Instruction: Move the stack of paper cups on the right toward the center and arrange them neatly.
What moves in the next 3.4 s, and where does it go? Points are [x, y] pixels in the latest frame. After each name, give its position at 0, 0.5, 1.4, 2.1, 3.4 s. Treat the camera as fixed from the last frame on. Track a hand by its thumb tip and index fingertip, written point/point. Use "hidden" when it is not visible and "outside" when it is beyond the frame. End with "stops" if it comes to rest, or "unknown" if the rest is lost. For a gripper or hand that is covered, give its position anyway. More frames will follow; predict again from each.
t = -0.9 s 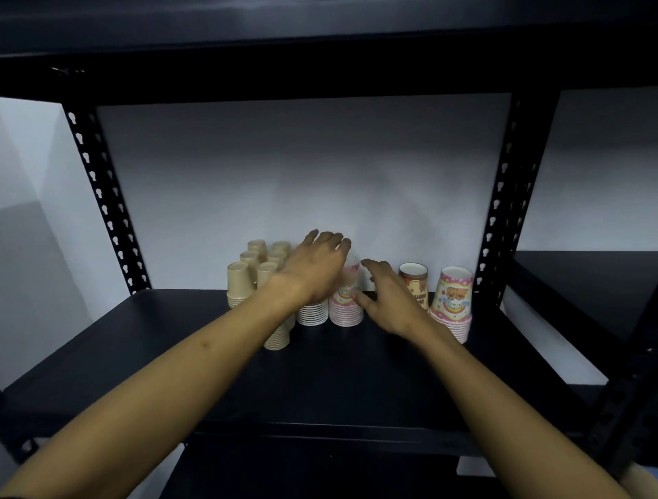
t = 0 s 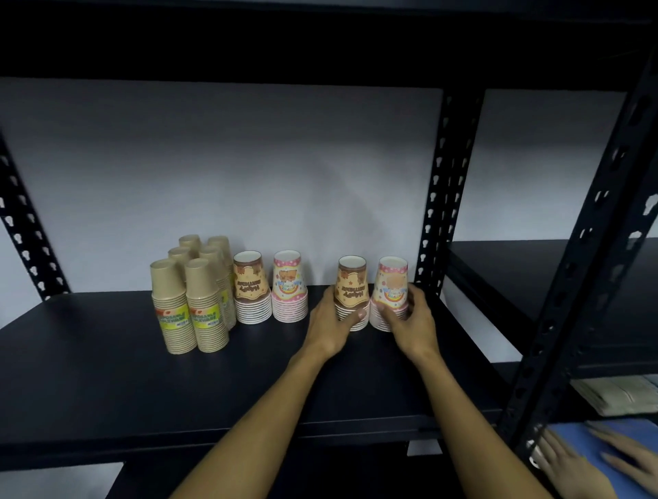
brown Happy Birthday paper cup stack: [352, 293] [299, 314] [263, 322] [252, 319] [239, 313]
pink cartoon paper cup stack: [391, 293] [341, 311] [310, 317] [297, 314] [283, 309]
left hand: [365, 313]/[346, 290] [313, 337]/[292, 308] [273, 297]/[248, 251] [260, 288]/[274, 275] [247, 282]/[261, 272]
right hand: [379, 308]/[399, 286] [330, 331]/[352, 308] [307, 287]/[331, 254] [296, 294]/[299, 273] [284, 289]/[285, 266]

